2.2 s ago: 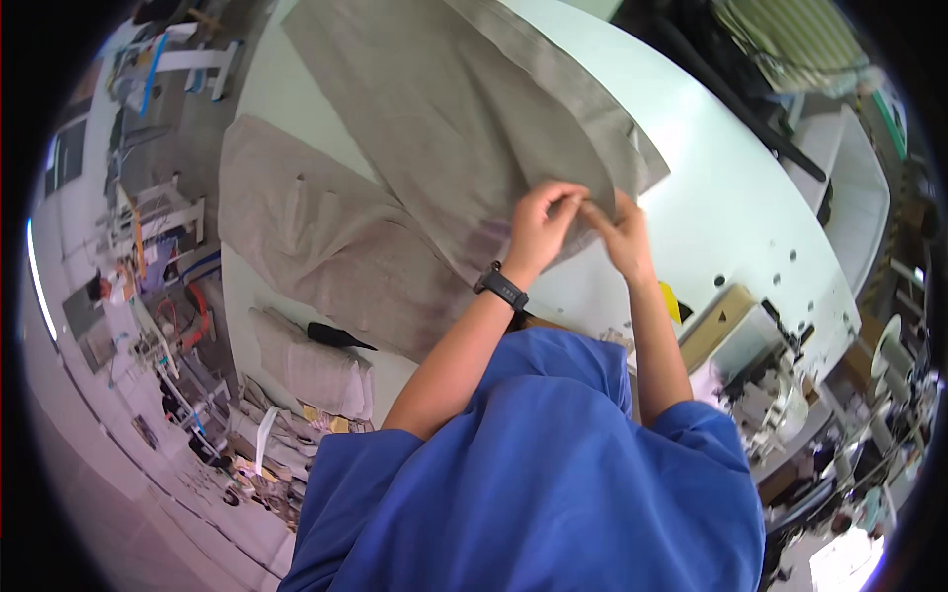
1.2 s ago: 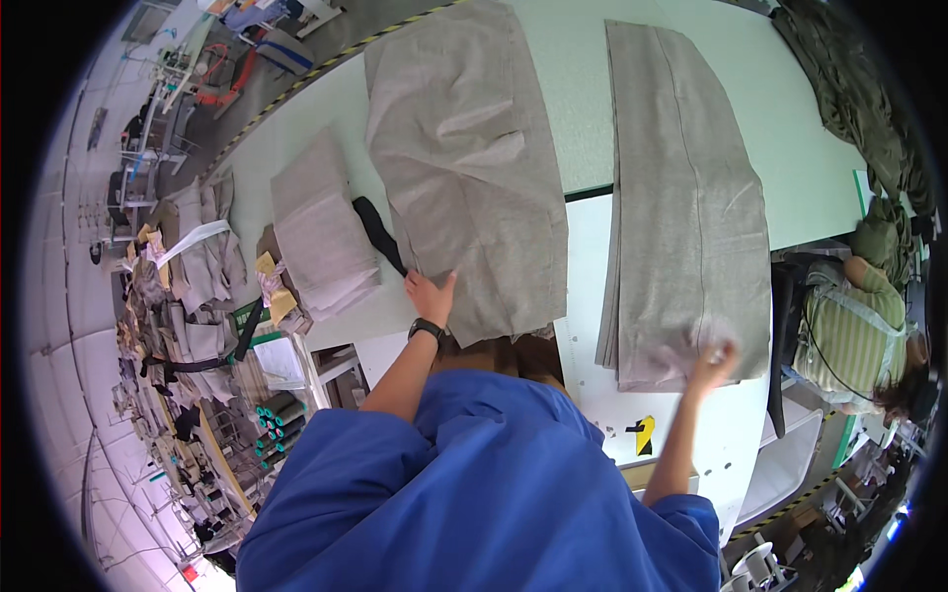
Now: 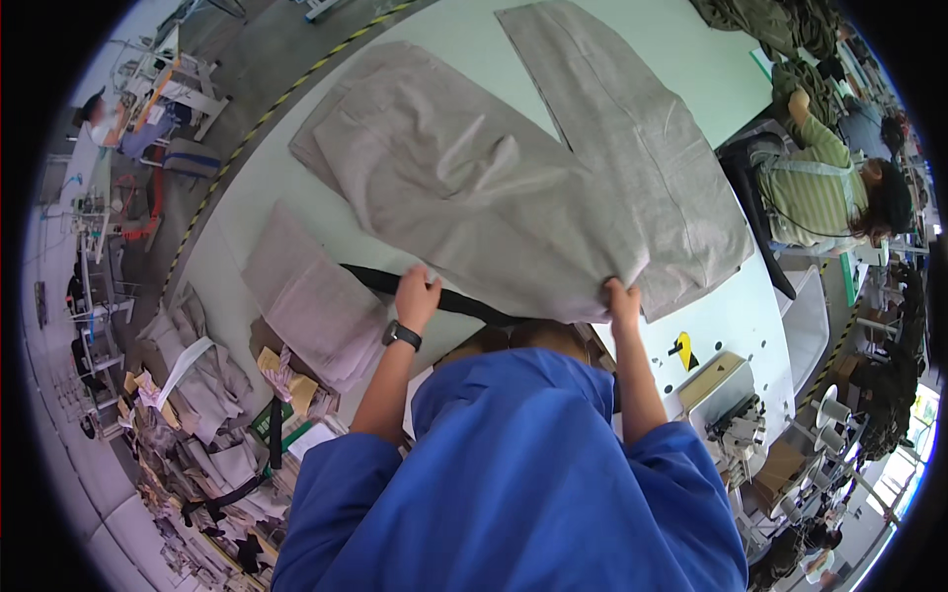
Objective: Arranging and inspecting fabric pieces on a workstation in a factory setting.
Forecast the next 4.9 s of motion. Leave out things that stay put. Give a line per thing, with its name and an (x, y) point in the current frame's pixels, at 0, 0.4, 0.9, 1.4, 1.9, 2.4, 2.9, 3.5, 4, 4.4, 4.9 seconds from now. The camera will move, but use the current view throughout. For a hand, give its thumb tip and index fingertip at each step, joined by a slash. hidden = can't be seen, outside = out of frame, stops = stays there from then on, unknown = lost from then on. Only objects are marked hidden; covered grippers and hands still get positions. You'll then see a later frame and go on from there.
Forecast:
long grey fabric panel stack: (644, 148) (644, 148) (644, 148) (644, 148) (644, 148) (644, 148) (640, 117) (636, 117) (594, 120) (629, 186) (605, 131)
long wrinkled grey fabric panel stack: (467, 185) (518, 211) (523, 201) (550, 197) (610, 144) (506, 171) (511, 155) (481, 150) (457, 147) (437, 145) (446, 135)
left hand: (441, 285)/(427, 275) (439, 232)/(417, 203) (443, 178)/(423, 146) (459, 209)/(435, 183) (548, 294)/(527, 269) (534, 282)/(510, 263) (514, 216)/(486, 190) unknown
right hand: (607, 280)/(606, 279) (673, 308)/(672, 300) (632, 328)/(633, 318) (716, 295)/(716, 291) outside (571, 233)/(571, 196) (630, 229)/(637, 189) (562, 99)/(584, 69) (579, 196)/(577, 190) (630, 284)/(649, 253) (619, 130)/(644, 109)

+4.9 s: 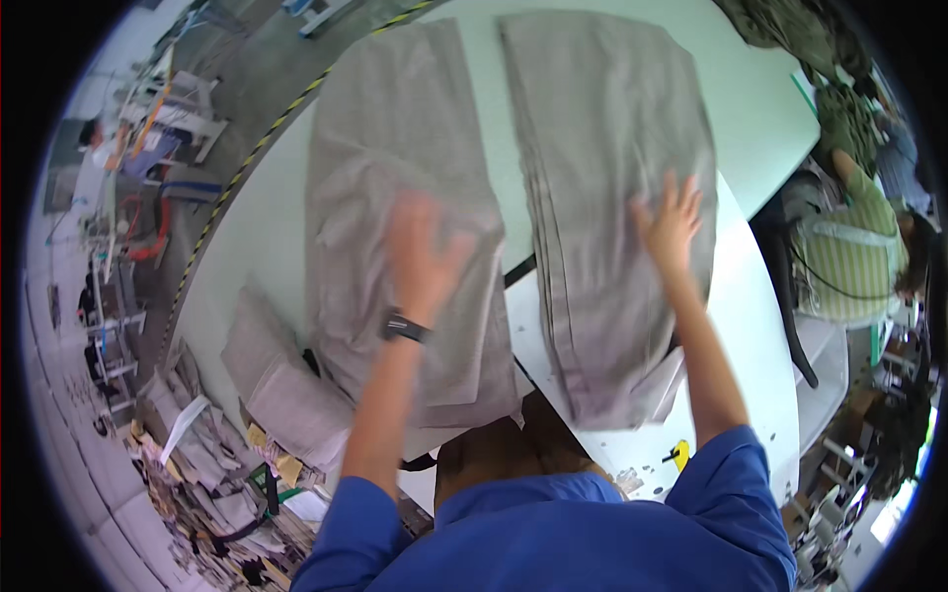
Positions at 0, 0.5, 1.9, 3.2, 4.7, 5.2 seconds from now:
long grey fabric panel stack: (615, 207) (659, 130) (511, 104) stops
long wrinkled grey fabric panel stack: (407, 222) (474, 215) (496, 190) stops
white handwritten notebook: (304, 506) (304, 506) (304, 506) (258, 483) (255, 401) (256, 401)
beige pen: hidden hidden (300, 528) (226, 450) (295, 391) (298, 394)
left hand: (466, 244)/(437, 210) (450, 200)/(404, 185) (301, 452)/(277, 458) (287, 494)/(287, 489) (271, 421)/(272, 415) unknown
right hand: (634, 203)/(670, 173) (655, 242)/(672, 205) (373, 392)/(376, 367) (221, 468)/(230, 465) (276, 388)/(278, 393) (278, 389)/(282, 395)

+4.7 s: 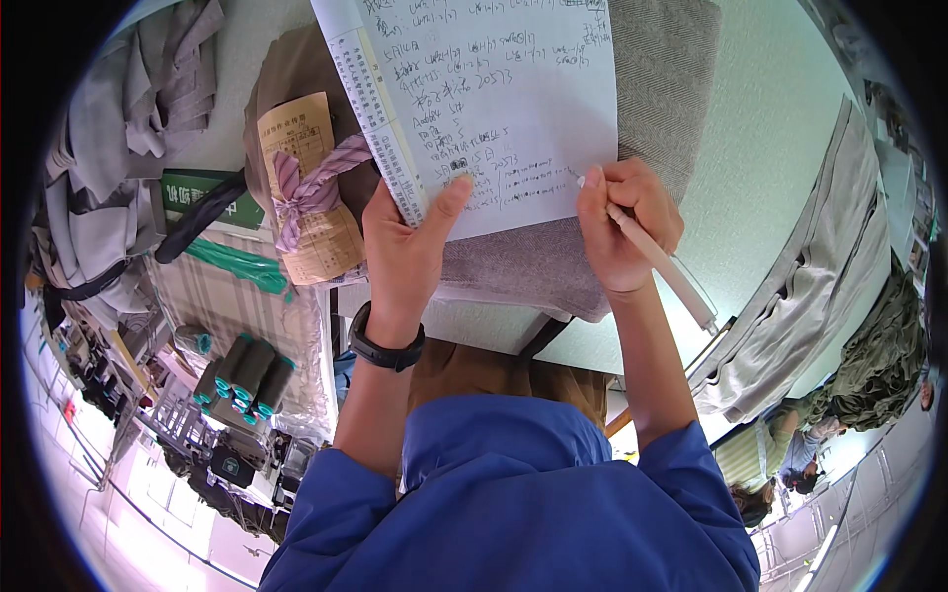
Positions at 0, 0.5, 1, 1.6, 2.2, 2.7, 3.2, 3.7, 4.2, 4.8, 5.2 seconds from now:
grey fabric panel stack: (652, 104) (652, 104) (652, 104) (652, 104) (652, 104) (652, 104) (556, 140) (809, 401) (739, 341) (699, 342) (705, 363)
white handwritten notebook: (481, 104) (482, 106) (482, 108) (484, 235) (292, 294) (259, 273) (248, 283) stops
beige pen: (652, 252) (653, 261) (654, 262) (478, 103) (217, 289) (226, 315) (226, 315) hidden hidden hidden hidden
right hand: (590, 168)/(610, 199) (592, 175)/(610, 210) (595, 176)/(610, 211) (467, 210)/(470, 294) (211, 332)/(256, 381) (342, 340)/(339, 317) (632, 153)/(638, 153) (748, 380)/(727, 327) (708, 358)/(690, 341) (654, 391)/(650, 388) (685, 410)/(675, 400)

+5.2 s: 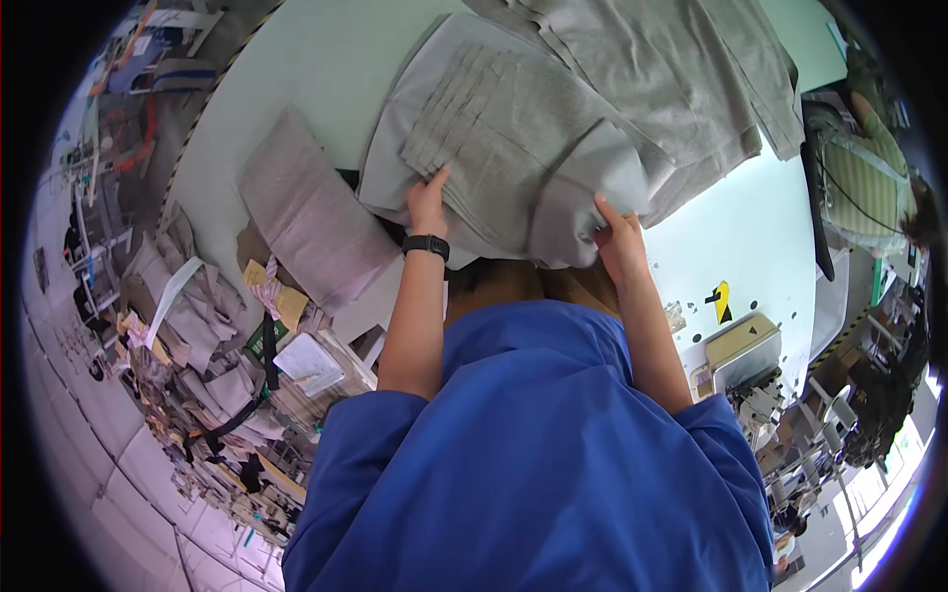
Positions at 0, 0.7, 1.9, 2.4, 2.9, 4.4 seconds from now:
grey fabric panel stack: (504, 148) (498, 151) (507, 143) (534, 166) (748, 325) (472, 154)
left hand: (440, 163)/(438, 165) (407, 169)/(433, 165) (469, 166)/(476, 160) (680, 306)/(692, 264) unknown
right hand: (599, 192)/(592, 196) (484, 198)/(480, 177) (509, 181)/(495, 177) (666, 246)/(661, 239) (752, 262)/(751, 245) (586, 170)/(582, 164)

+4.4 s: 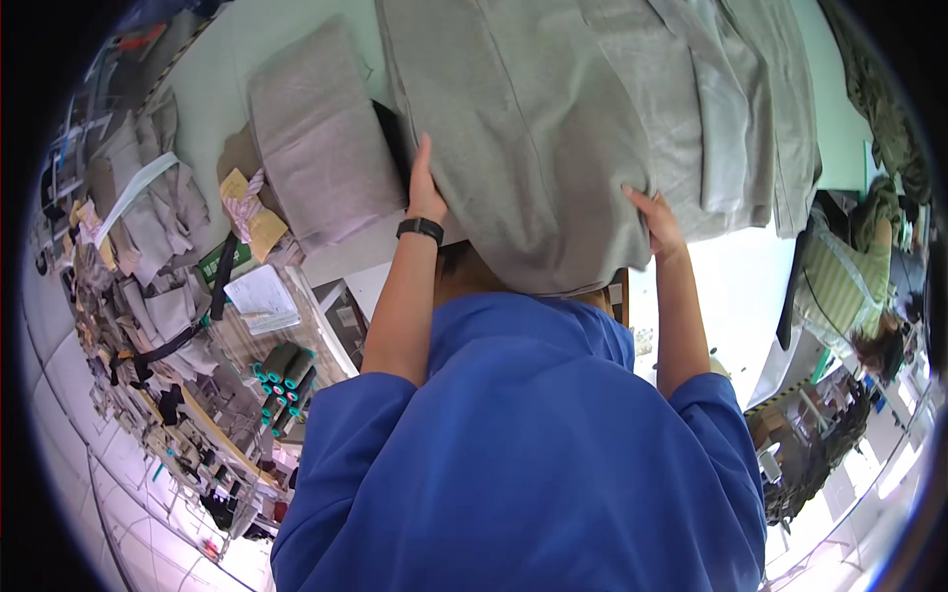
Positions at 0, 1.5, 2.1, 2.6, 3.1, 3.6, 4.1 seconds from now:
grey fabric panel stack: (526, 133) (496, 81) (514, 92) (509, 108) (527, 65) (531, 29) (491, 51)
left hand: (431, 137)/(449, 133) (440, 207)/(441, 199) (416, 213)/(439, 209) (427, 205)/(440, 195) (545, 224)/(535, 184) (416, 180)/(395, 145) unknown
right hand: (626, 189)/(617, 181) (622, 192)/(619, 190) (647, 184)/(647, 182) (636, 187)/(645, 185) (587, 133)/(575, 132) (632, 161)/(611, 150) (510, 238)/(493, 211)

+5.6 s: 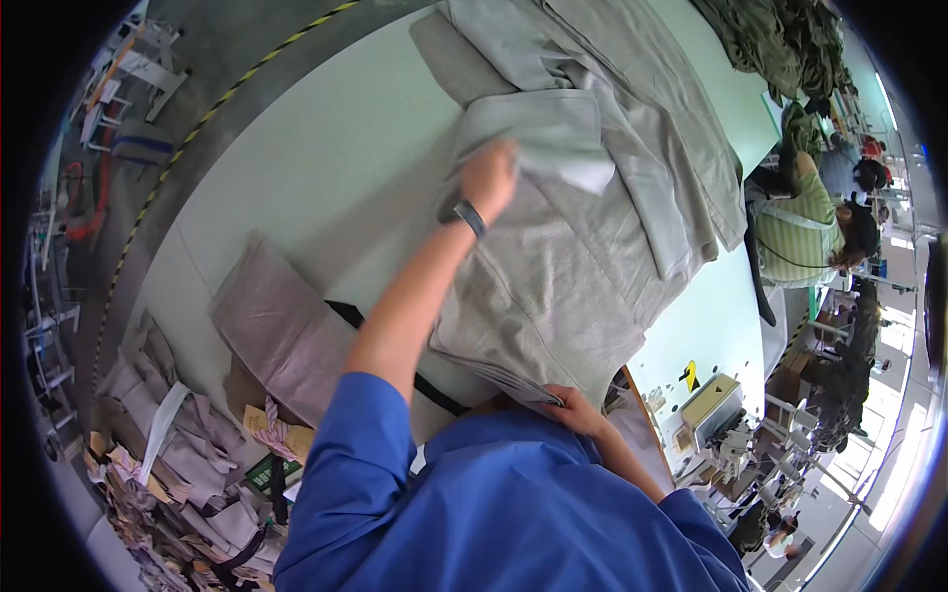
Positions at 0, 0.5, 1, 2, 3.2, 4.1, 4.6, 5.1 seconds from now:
grey fabric panel stack: (541, 244) (438, 240) (432, 236) (423, 258) (477, 196) (478, 179) stops
folded grey fabric stack: (281, 329) (281, 329) (281, 329) (281, 329) (281, 329) (281, 329) (293, 351) (329, 345)
tied brown fabric bundle with tag: (270, 422) (270, 422) (270, 422) (270, 422) (270, 422) (273, 420) (253, 401) (241, 416)
left hand: (509, 161)/(513, 149) (372, 229)/(375, 224) (504, 405)/(486, 353) (404, 377)/(393, 365) (473, 259)/(438, 233) (303, 423)/(287, 443) (279, 409)/(257, 419) (327, 383)/(316, 385)
right hand: (542, 406)/(534, 398) (456, 399)/(441, 373) (582, 319)/(568, 316) (458, 420)/(453, 398) (607, 250)/(609, 247) (409, 366)/(414, 350) (324, 336)/(334, 310) (397, 346)/(400, 310)

